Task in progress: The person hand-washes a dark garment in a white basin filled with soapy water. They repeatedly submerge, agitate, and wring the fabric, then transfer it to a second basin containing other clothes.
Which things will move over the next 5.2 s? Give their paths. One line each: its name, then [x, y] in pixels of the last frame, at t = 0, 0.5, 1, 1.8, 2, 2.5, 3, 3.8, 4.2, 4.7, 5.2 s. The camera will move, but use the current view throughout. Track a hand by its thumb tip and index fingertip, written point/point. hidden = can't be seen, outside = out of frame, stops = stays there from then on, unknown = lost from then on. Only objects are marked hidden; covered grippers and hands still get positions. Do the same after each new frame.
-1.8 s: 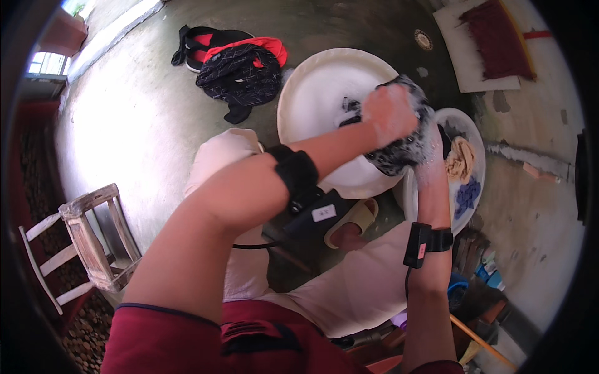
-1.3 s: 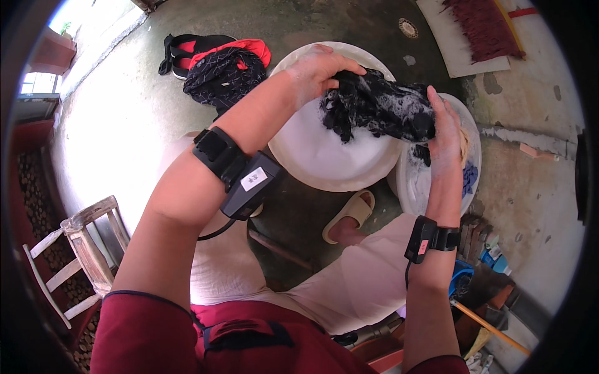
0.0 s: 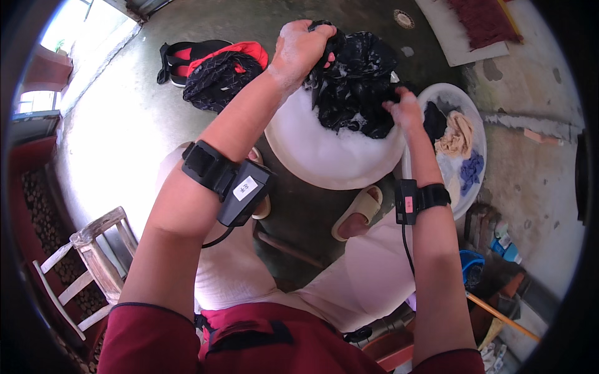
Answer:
wet black garment: [354, 82] [352, 79] [351, 71] [386, 72] [368, 83] [354, 95] [369, 96] [366, 105] [354, 100] [351, 94] [350, 96]
left hand: [332, 29]/[332, 38] [310, 2]/[314, 19] [309, 14]/[310, 22] [381, 89]/[367, 60] [359, 66]/[352, 57] [336, 99]/[343, 89] [337, 87]/[357, 72] [399, 84]/[391, 84] [373, 36]/[375, 45] [337, 16]/[340, 22] [350, 28]/[336, 20]
right hand: [387, 102]/[396, 90] [395, 86]/[396, 82] [344, 116]/[346, 115] [438, 60]/[437, 57] [415, 71]/[410, 60] [374, 114]/[381, 106] [442, 80]/[441, 63] [424, 78]/[419, 66] [375, 77]/[381, 59] [382, 94]/[372, 90] [388, 86]/[382, 73]

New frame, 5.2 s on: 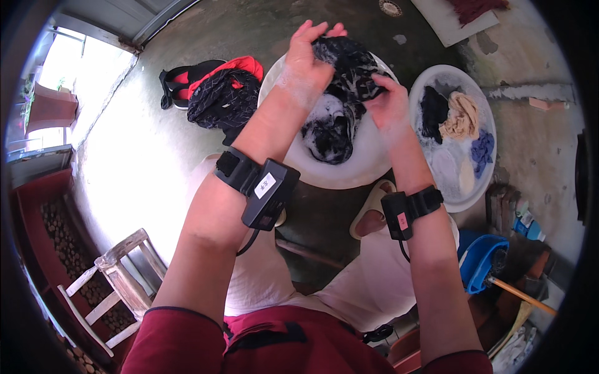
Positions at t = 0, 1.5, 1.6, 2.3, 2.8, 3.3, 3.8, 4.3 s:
wet black garment: [341, 95] [334, 83] [329, 76] [323, 86] [340, 83] [335, 77] [331, 88] [331, 72]
left hand: [325, 29]/[313, 23] [351, 102]/[351, 91] [347, 110]/[346, 95] [339, 115]/[328, 112] [353, 109]/[354, 105] [348, 82]/[347, 88] [345, 111]/[339, 96] [352, 94]/[355, 95]
right hand: [377, 79]/[370, 67] [354, 86]/[357, 90] [341, 87]/[344, 89] [343, 120]/[350, 116] [354, 86]/[360, 81] [370, 74]/[362, 73] [355, 119]/[361, 110] [342, 94]/[347, 98]

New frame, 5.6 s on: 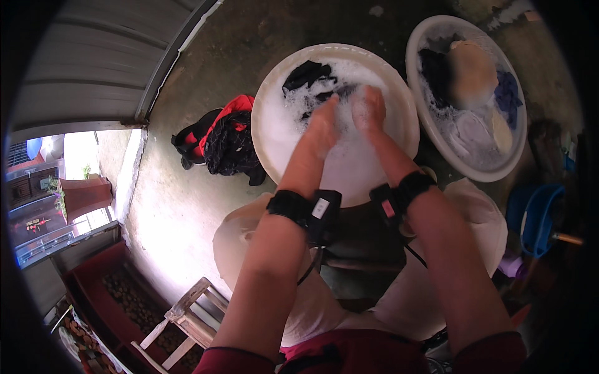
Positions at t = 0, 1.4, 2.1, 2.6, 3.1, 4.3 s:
wet black garment: [314, 87] [316, 85] [308, 77] [323, 110] [326, 98] [324, 83]
left hand: [337, 101]/[341, 106] [333, 98]/[338, 100] [317, 66]/[322, 71] [331, 80]/[317, 89] [319, 119]/[317, 95] [325, 104]/[329, 99]
right hand: [349, 102]/[356, 98] [341, 105]/[347, 107] [333, 63]/[328, 72] [317, 93]/[303, 70] [355, 122]/[344, 95] [307, 97]/[311, 87]

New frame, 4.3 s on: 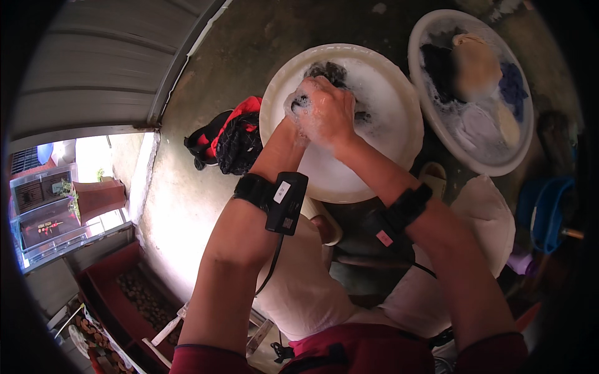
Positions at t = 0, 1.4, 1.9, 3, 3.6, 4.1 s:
wet black garment: [328, 82] [328, 78] [339, 93] [318, 86] [332, 90] [340, 92]
left hand: [330, 103]/[335, 98] [312, 83]/[328, 78] [341, 103]/[326, 93] [300, 56]/[317, 59] [318, 56]/[315, 67] [342, 116]/[337, 95]
right hand: [311, 97]/[315, 87] [317, 83]/[329, 74] [356, 103]/[378, 99] [303, 80]/[318, 67] [335, 62]/[325, 70] [363, 110]/[371, 89]

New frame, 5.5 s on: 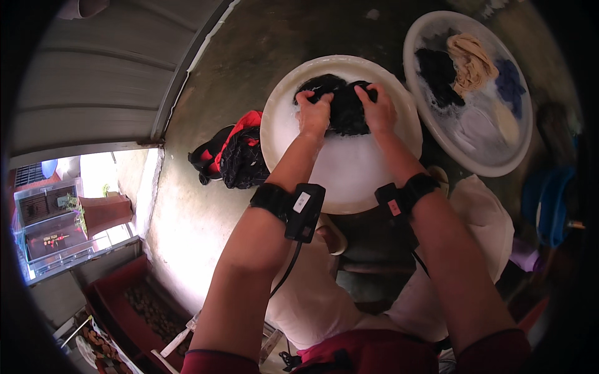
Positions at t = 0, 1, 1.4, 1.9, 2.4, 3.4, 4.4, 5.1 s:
wet black garment: [341, 105] [323, 101] [330, 103] [331, 101] [326, 98] [339, 103] [324, 105] [324, 107]
left hand: [326, 97]/[317, 97] [313, 92]/[325, 89] [322, 96]/[326, 97] [343, 120]/[335, 115] [320, 93]/[330, 86] [315, 76]/[316, 87] [324, 96]/[337, 97] [325, 93]/[334, 89]
right hand: [354, 89]/[368, 88] [325, 75]/[335, 79] [339, 83]/[347, 88] [355, 113]/[362, 104] [335, 77]/[344, 79] [342, 69]/[344, 69] [334, 105]/[333, 98] [329, 88]/[324, 87]

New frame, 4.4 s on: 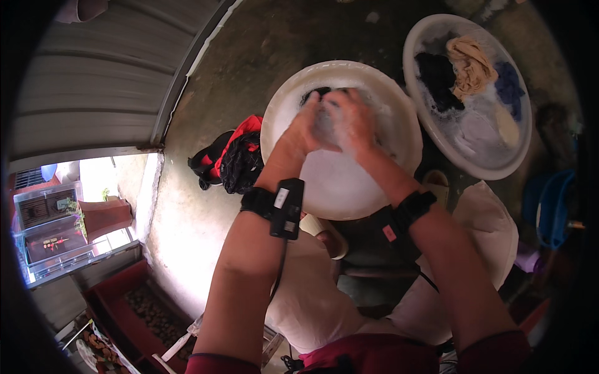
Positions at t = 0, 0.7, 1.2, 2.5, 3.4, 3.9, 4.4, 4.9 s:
wet black garment: [324, 110] [324, 113] [333, 111] [319, 92] [337, 110] [340, 114] [344, 123] [342, 111]
left hand: [324, 101]/[337, 102] [325, 99]/[334, 94] [347, 122]/[352, 114] [289, 61]/[298, 63] [321, 128]/[313, 105] [340, 136]/[333, 122] [308, 99]/[323, 95] [329, 113]/[322, 113]
right hand: [334, 110]/[333, 103] [329, 94]/[325, 93] [356, 126]/[360, 126] [343, 64]/[330, 54] [343, 123]/[344, 101] [359, 126]/[362, 115] [288, 128]/[288, 113] [360, 126]/[356, 99]

